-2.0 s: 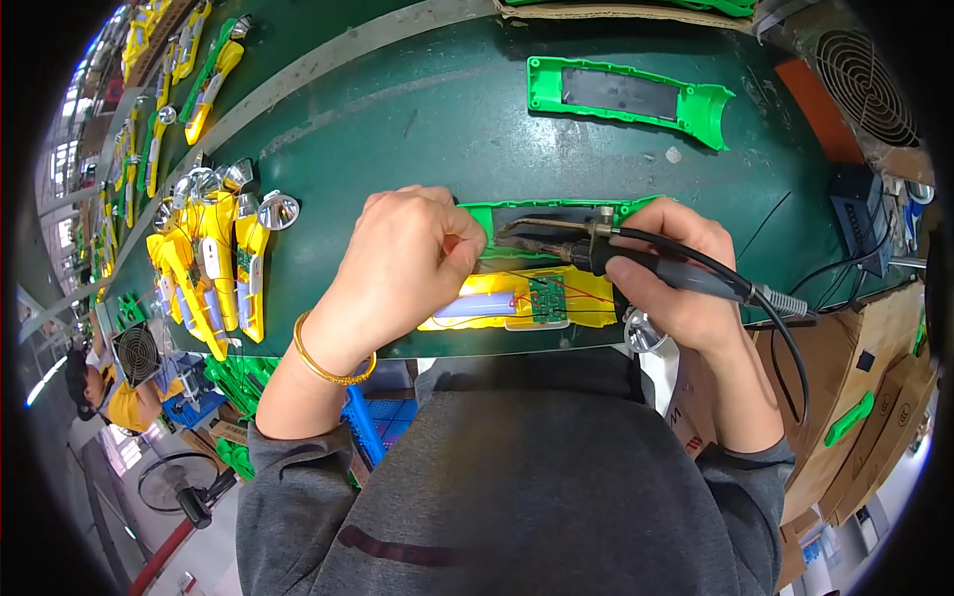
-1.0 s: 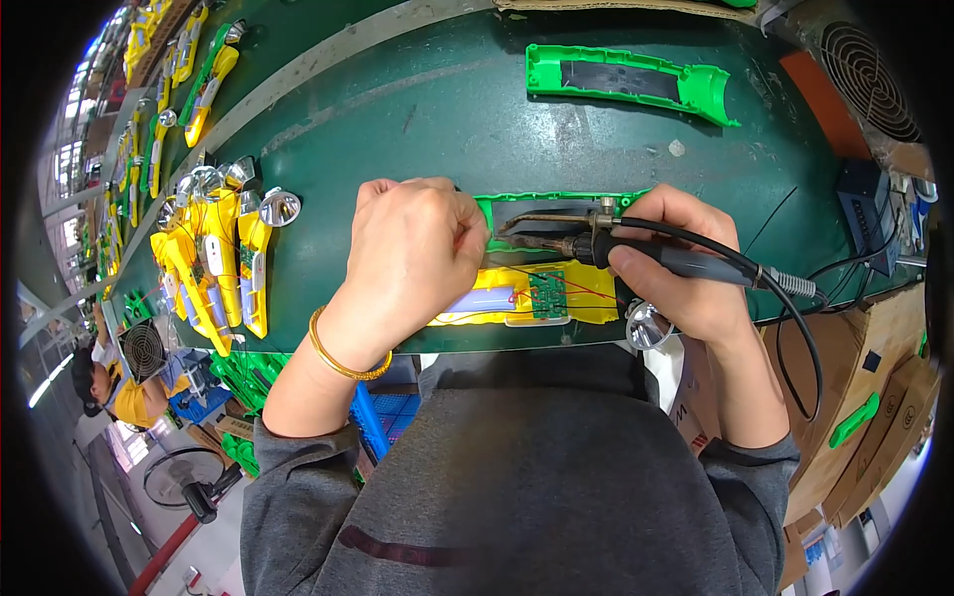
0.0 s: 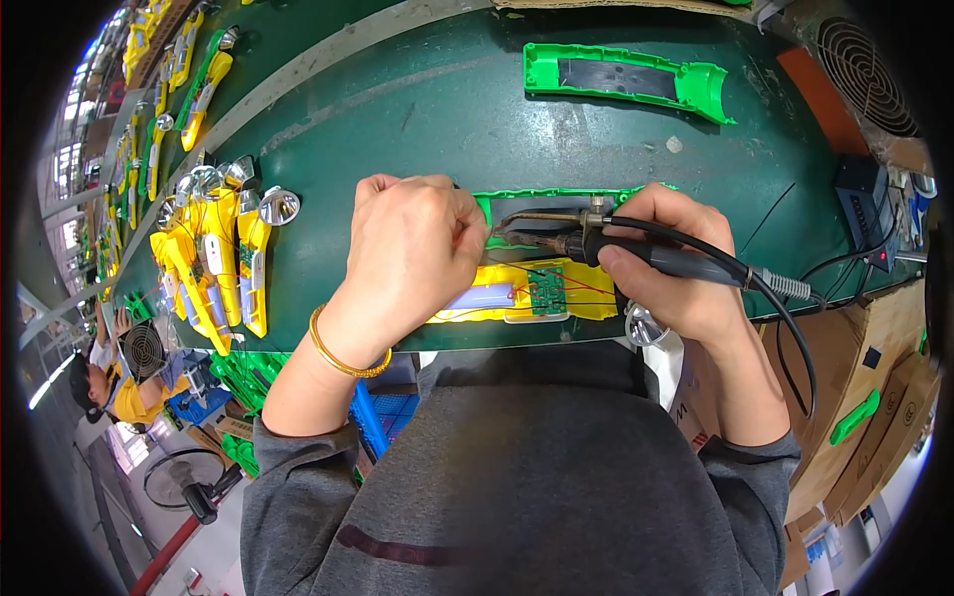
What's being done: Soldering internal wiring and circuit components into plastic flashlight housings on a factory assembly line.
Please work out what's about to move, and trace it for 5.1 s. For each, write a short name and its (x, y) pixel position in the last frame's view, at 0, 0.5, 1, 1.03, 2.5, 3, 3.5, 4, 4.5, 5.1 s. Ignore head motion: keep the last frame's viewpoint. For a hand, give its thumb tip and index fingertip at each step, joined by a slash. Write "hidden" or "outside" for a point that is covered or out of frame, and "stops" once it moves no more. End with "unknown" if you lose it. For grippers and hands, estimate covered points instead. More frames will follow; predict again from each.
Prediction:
soldering iron with gray handle: (637, 253) (658, 257) (697, 253) (698, 253) (759, 282) (729, 286) (725, 283) (732, 288) (727, 280) (735, 280)
right hand: (605, 256)/(622, 243) (636, 255)/(650, 241) (705, 254)/(698, 234) (703, 254)/(699, 236) (787, 284)/(768, 262) (718, 288)/(724, 272) (710, 284)/(717, 267) (714, 288)/(722, 270) (713, 279)/(721, 264) (717, 276)/(726, 264)

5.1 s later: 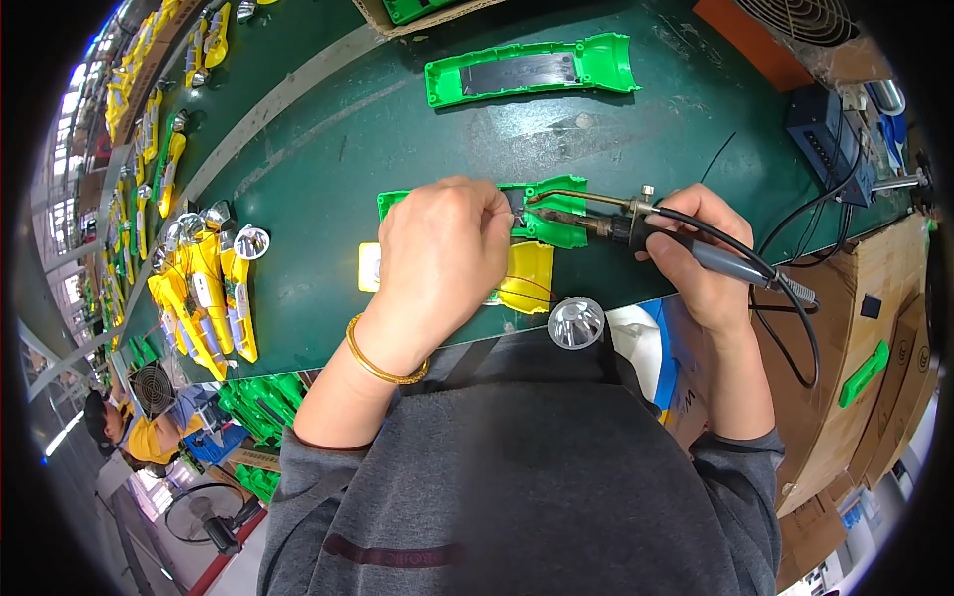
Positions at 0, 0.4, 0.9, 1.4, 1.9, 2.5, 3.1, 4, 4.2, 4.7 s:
soldering iron with gray handle: (669, 241) (658, 244) (671, 244) (650, 201) (678, 203) (693, 213) (705, 209) (735, 221) (738, 225) (739, 202)
green flashlight housing half: (490, 206) (490, 206) (490, 206) (490, 206) (490, 206) (481, 214) (278, 94) (186, 108) stops
yellow flashlight housing with battery and reflector: (505, 276) (505, 276) (505, 276) (505, 276) (505, 276) (505, 276) (281, 137) (194, 126) stops
yellow flashlight housing with battery and reflector: hidden hidden hidden hidden hidden outside outside outside outside (334, 157)
yellow flashlight housing with battery and reflector: hidden hidden hidden outside outside outside outside outside outside (324, 152)
left hand: (497, 214)/(489, 220) (493, 214)/(486, 212) (494, 213)/(485, 213) (491, 213)/(483, 213) (492, 220)/(483, 226) (434, 224)/(438, 194) (291, 164)/(253, 116) outside outside (351, 186)/(303, 122)
right hand: (648, 241)/(655, 227) (640, 245)/(646, 228) (653, 243)/(656, 229) (663, 189)/(641, 183) (698, 199)/(678, 193) (712, 207)/(694, 197) (727, 210)/(716, 208) (753, 227)/(743, 222) (755, 232)/(746, 226) (762, 217)/(747, 197)

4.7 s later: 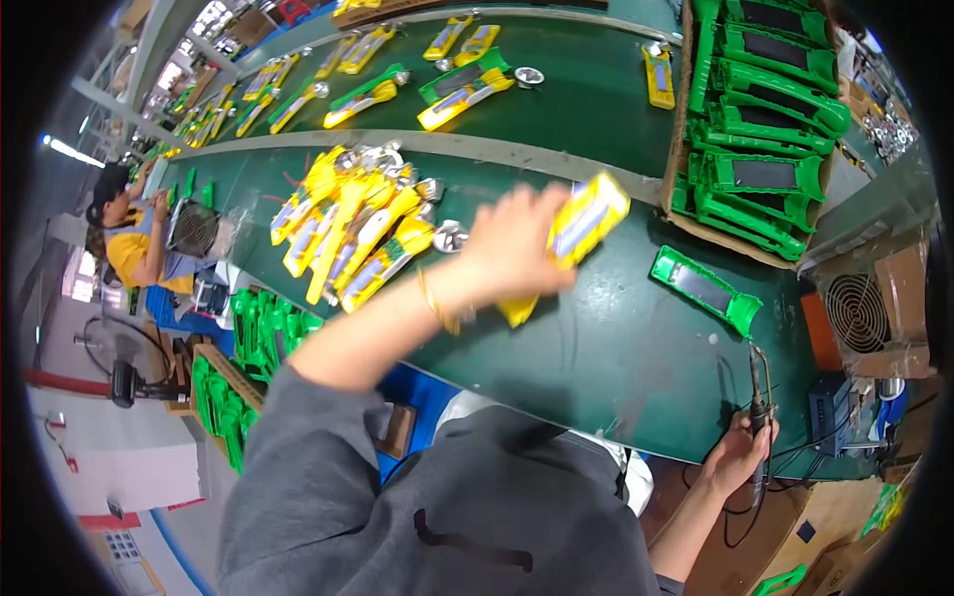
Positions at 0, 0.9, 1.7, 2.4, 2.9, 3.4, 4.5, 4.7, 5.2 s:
soldering iron with gray handle: (759, 419) (773, 394) (754, 400) (757, 418) (763, 425) (675, 363) (681, 378) (693, 376) (677, 376)
yellow flashlight housing with battery and reflector: (574, 247) (492, 288) (492, 288) (536, 332) (594, 357) (608, 372) stops
yellow flashlight housing with battery and reflector: (563, 235) (478, 251) stops
left hand: (562, 272)/(561, 200) (493, 440)/(490, 443) (415, 363)/(431, 358) (536, 311)/(553, 300) (570, 416)/(591, 388) (579, 390)/(593, 355) (548, 364)/(563, 345) (594, 380)/(605, 366) (602, 414)/(616, 404)
right hand: (767, 432)/(764, 418) (788, 398)/(784, 382) (763, 410)/(760, 398) (766, 430)/(762, 417) (774, 444)/(773, 422) (693, 367)/(682, 360) (701, 388)/(689, 380) (711, 388)/(697, 377) (696, 383)/(686, 373)

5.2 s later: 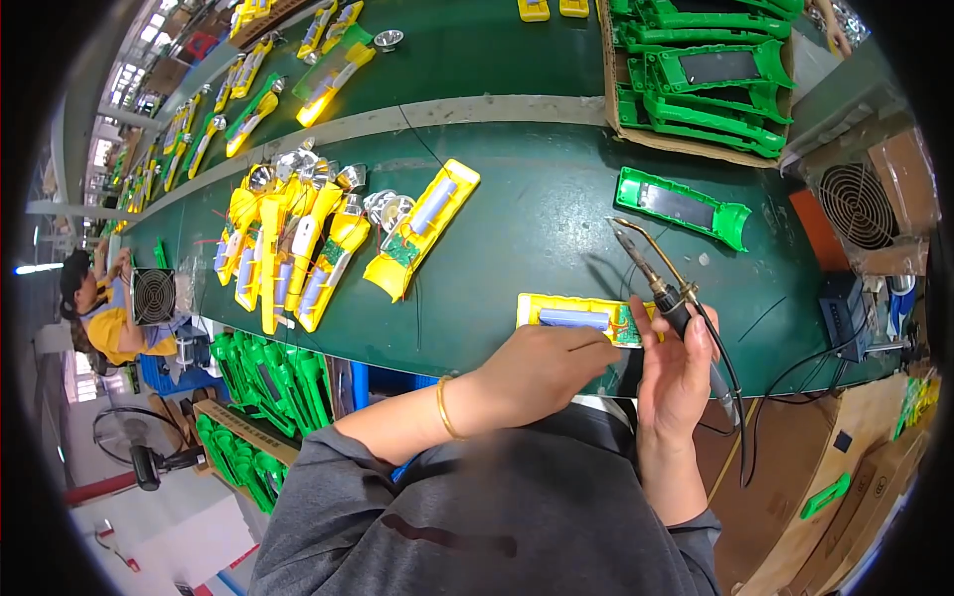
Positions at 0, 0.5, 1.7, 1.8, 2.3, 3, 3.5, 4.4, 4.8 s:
soldering iron with gray handle: (677, 314) (680, 316) (725, 331) (718, 309) (698, 328) (715, 379) (693, 402) (691, 407) (695, 401)
left hand: (602, 371)/(615, 358) (592, 349)/(601, 344) (605, 362)/(622, 351) (613, 373)/(628, 360) (604, 369)/(621, 350) (591, 339)/(593, 337) (591, 333)/(584, 331) (599, 333)/(586, 336) (596, 329)/(589, 325)
right hand: (700, 319)/(687, 309) (703, 322)/(687, 308) (736, 336)/(728, 323) (738, 314)/(723, 305) (719, 338)/(707, 326) (728, 388)/(720, 372) (699, 406)/(702, 394) stops

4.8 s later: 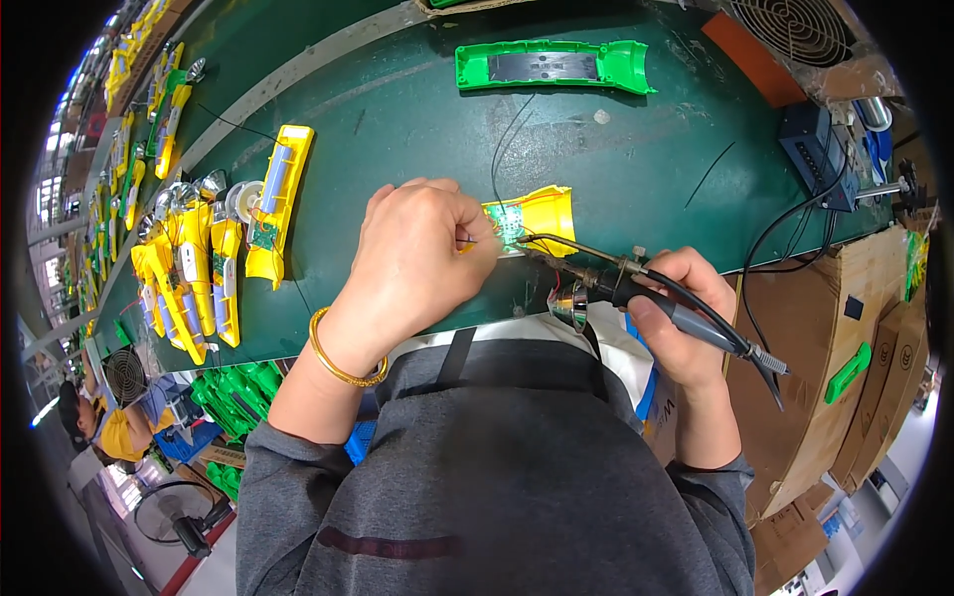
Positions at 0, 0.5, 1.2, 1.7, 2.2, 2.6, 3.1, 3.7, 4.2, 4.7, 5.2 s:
soldering iron with gray handle: (638, 297) (639, 291) (729, 256) (709, 225) (728, 238) (709, 185) (676, 155) (623, 191) (582, 212) (568, 213) (579, 203)
green flashlight housing half: (553, 66) (553, 66) (553, 66) (548, 74) (478, 156) (495, 189) stops
left hand: (479, 244)/(467, 241) (475, 251)/(465, 247) (479, 257)/(469, 256) (479, 105)/(487, 92) (534, 214)/(522, 180) (525, 210)/(522, 186) (470, 189)/(465, 176) (427, 215)/(428, 215) (422, 214)/(419, 215) (417, 206)/(411, 219) (421, 208)/(415, 212)
right hand: (634, 305)/(647, 288) (632, 302)/(648, 283) (743, 250)/(731, 243) (715, 211)/(701, 211) (743, 236)/(733, 228) (734, 187)/(719, 182) (695, 152)/(681, 150) (638, 181)/(628, 178) (575, 216)/(582, 202) (559, 219)/(564, 204) (568, 203)/(576, 195)

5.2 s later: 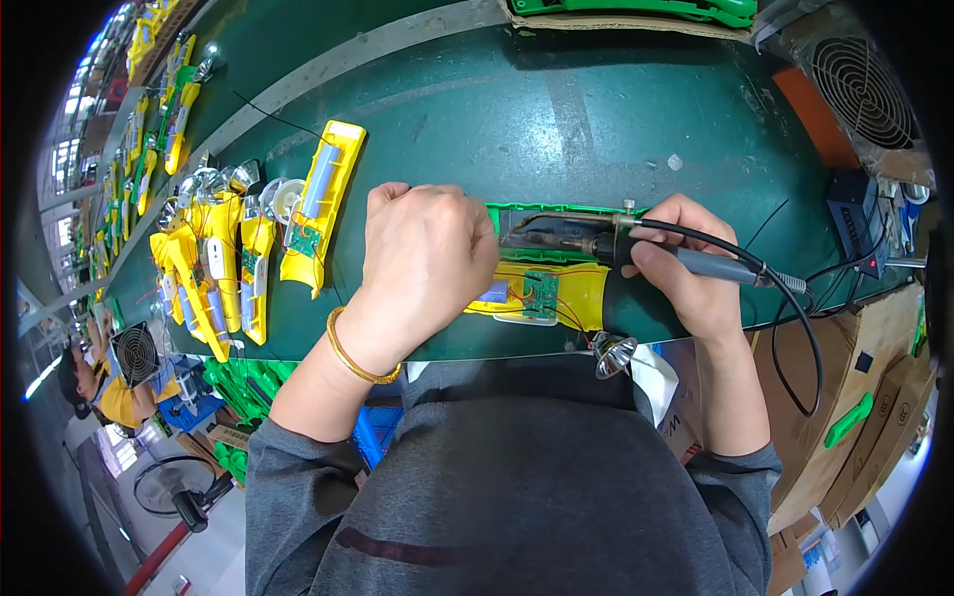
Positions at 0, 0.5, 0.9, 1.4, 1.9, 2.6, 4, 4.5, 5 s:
soldering iron with gray handle: (644, 253) (636, 257) (639, 257) (634, 256) (721, 245) (713, 251) (762, 293) (728, 279) (724, 263)
left hand: (475, 233)/(468, 236) (474, 230)/(466, 240) (473, 227)/(466, 240) (478, 227)/(467, 238) (476, 232)/(473, 240) (574, 318)/(573, 310) (581, 251)/(584, 252) (568, 250)/(565, 249) (578, 245)/(570, 248)
right hand: (633, 252)/(642, 244) (624, 257)/(632, 245) (627, 258)/(636, 245) (623, 255)/(632, 246) (746, 253)/(725, 237) (743, 269)/(730, 253) (786, 305)/(772, 277) (715, 285)/(727, 271) (712, 272)/(725, 255)

